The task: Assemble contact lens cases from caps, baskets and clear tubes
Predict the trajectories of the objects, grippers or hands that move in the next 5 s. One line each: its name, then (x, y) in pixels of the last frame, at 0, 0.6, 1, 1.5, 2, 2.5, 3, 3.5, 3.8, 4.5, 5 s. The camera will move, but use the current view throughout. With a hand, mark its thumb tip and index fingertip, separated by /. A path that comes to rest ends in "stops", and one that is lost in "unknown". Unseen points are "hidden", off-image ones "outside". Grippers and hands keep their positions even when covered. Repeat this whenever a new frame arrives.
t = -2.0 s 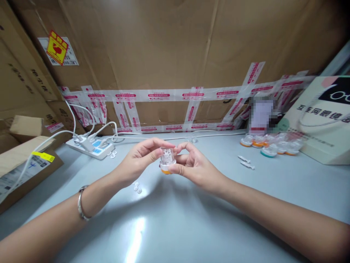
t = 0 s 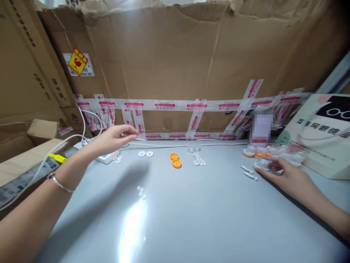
assembled clear lens case with orange cap: (264, 165) (264, 159) stops
small white round disc: (118, 160) (119, 159) (146, 166) (187, 178) (187, 178) (187, 178) hidden hidden hidden hidden hidden
white round gear housing: (150, 153) (150, 153) (150, 153) (150, 152) (151, 151) (185, 170) (184, 173) stops
left hand: (137, 139)/(137, 139) (116, 159)/(118, 162) (169, 170)/(171, 175) (176, 162)/(176, 161) (151, 155)/(151, 150) (186, 176)/(187, 169) (184, 179)/(187, 172) (186, 182)/(188, 173) (181, 170)/(182, 163) (129, 174)/(129, 175) (164, 170)/(166, 174)
right hand: (257, 166)/(265, 166) (259, 159)/(266, 152) (252, 154)/(258, 144) (216, 173)/(211, 167) (199, 169)/(195, 169) (199, 172)/(195, 171) (196, 179)/(192, 171) (195, 181)/(189, 178) (196, 181)/(188, 176) (197, 180)/(190, 178) (189, 181)/(186, 173)

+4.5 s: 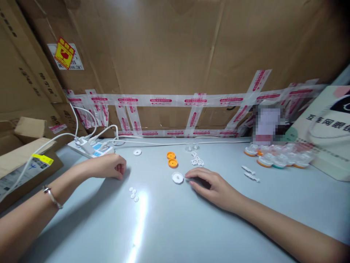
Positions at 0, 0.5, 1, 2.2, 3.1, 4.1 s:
tiny white gear: hidden (160, 172) (179, 175) (176, 175) hidden hidden
tiny white gear: (131, 189) (131, 189) hidden hidden (131, 189) (168, 172)
left hand: (120, 175)/(121, 176) (156, 172)/(159, 176) (177, 177)/(180, 180) (171, 179)/(179, 179) (127, 189)/(134, 187) (164, 174)/(167, 177)
right hand: (192, 183)/(184, 180) (184, 184)/(181, 175) (179, 183)/(176, 177) (180, 181)/(176, 178) (180, 181)/(179, 178) (179, 180)/(174, 173)

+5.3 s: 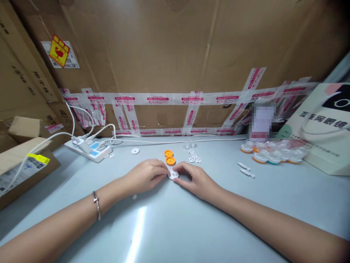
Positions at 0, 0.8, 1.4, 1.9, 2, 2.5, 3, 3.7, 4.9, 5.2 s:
white round gear housing: (173, 175) (172, 175) (172, 176) (172, 176) (173, 174) (173, 173) (173, 173) (174, 173) (185, 168) (185, 165)
tiny white gear: hidden (136, 190) (144, 175) (173, 173) (176, 170) (175, 172) (175, 172) hidden hidden hidden
left hand: (165, 174)/(172, 175) (134, 191)/(136, 191) (139, 176)/(144, 181) (172, 174)/(173, 173) (171, 175)/(174, 169) (171, 176)/(174, 173) (171, 177)/(174, 175) (168, 177)/(172, 173) (172, 164)/(173, 164) (172, 161)/(169, 163)
right hand: (176, 178)/(172, 174) (177, 180)/(173, 173) (181, 172)/(177, 167) (178, 175)/(173, 175) (181, 172)/(176, 172) (180, 173)/(175, 176) (180, 175)/(174, 177) (175, 183)/(174, 168) (183, 177)/(184, 166) (185, 172)/(182, 161)

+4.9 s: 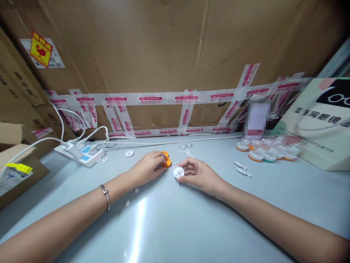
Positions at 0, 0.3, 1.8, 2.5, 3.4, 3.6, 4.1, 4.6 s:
white round gear housing: (179, 172) (179, 169) (179, 172) (179, 175) (177, 178) (175, 182) hidden hidden
orange cap: (167, 163) (165, 163) (172, 171) (173, 174) (172, 176) (169, 180) (163, 182) (163, 176)
left hand: (166, 167)/(167, 167) (165, 165)/(162, 167) (173, 180)/(175, 164) (172, 182)/(177, 174) (174, 185)/(179, 172) (171, 189)/(178, 177) (161, 189)/(167, 184) (164, 182)/(168, 169)
right hand: (177, 181)/(179, 169) (179, 176)/(177, 164) (174, 182)/(177, 170) (175, 184)/(176, 175) (174, 186)/(177, 174) (173, 193)/(176, 176) (226, 155)/(233, 155) (237, 162)/(237, 160)

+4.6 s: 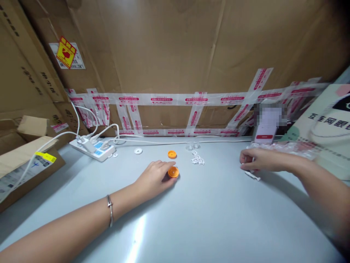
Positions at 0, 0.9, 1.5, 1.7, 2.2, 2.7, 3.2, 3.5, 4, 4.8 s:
white lens holder stem: (246, 167) (183, 168) (176, 165) (176, 164) (178, 167) (178, 169) (178, 171) (180, 175) (181, 179) (182, 178)
white perforated lens basket: (201, 161) (201, 161) (202, 162) (202, 161) (191, 167) (188, 166) (184, 172) (183, 175) stops
left hand: (174, 178)/(178, 167) (177, 170)/(178, 171) (171, 166)/(172, 167) (171, 166)/(172, 166) (174, 170)/(176, 169) (175, 173)/(177, 171) (176, 175)/(177, 175) (175, 177)/(178, 180) (176, 178)/(179, 182) (178, 181)/(184, 177)
right hand: (246, 164)/(247, 162) (186, 163)/(188, 159) (199, 165)/(201, 162) (199, 161)/(202, 163) (188, 171)/(188, 167) (185, 170)/(186, 164) (180, 175)/(180, 171) (181, 179)/(183, 173) (181, 184)/(185, 176) (184, 180)/(184, 172)

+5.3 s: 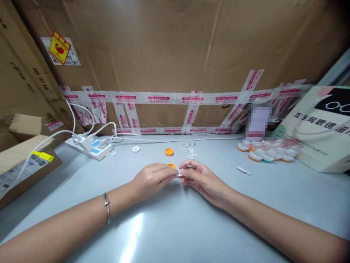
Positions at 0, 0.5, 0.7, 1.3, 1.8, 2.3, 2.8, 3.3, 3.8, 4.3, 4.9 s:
white lens holder stem: (178, 174) (176, 168) (172, 161) (170, 159) (174, 166) (175, 168) (175, 170) (176, 165) (173, 163) stops
white perforated lens basket: (179, 173) (178, 168) (175, 160) (172, 159) (176, 165) hidden hidden hidden hidden hidden hidden
white perforated lens basket: (191, 157) (191, 157) (190, 157) (190, 156) (183, 164) (180, 168) (180, 170) (179, 163) hidden hidden hidden
left hand: (175, 176)/(180, 174) (173, 172)/(176, 171) (169, 164)/(171, 166) (168, 161)/(169, 164) (172, 168)/(174, 170) (170, 170)/(175, 173) (172, 171)/(174, 174) (174, 173)/(175, 165) stops
right hand: (180, 171)/(181, 168) (178, 168)/(180, 171) (188, 155)/(189, 157) (188, 158)/(188, 160) (180, 168)/(177, 161) (178, 172)/(173, 165) (178, 175)/(178, 167) (178, 165)/(177, 160) (173, 164)/(170, 160) (173, 167)/(170, 168) (172, 167)/(170, 164)

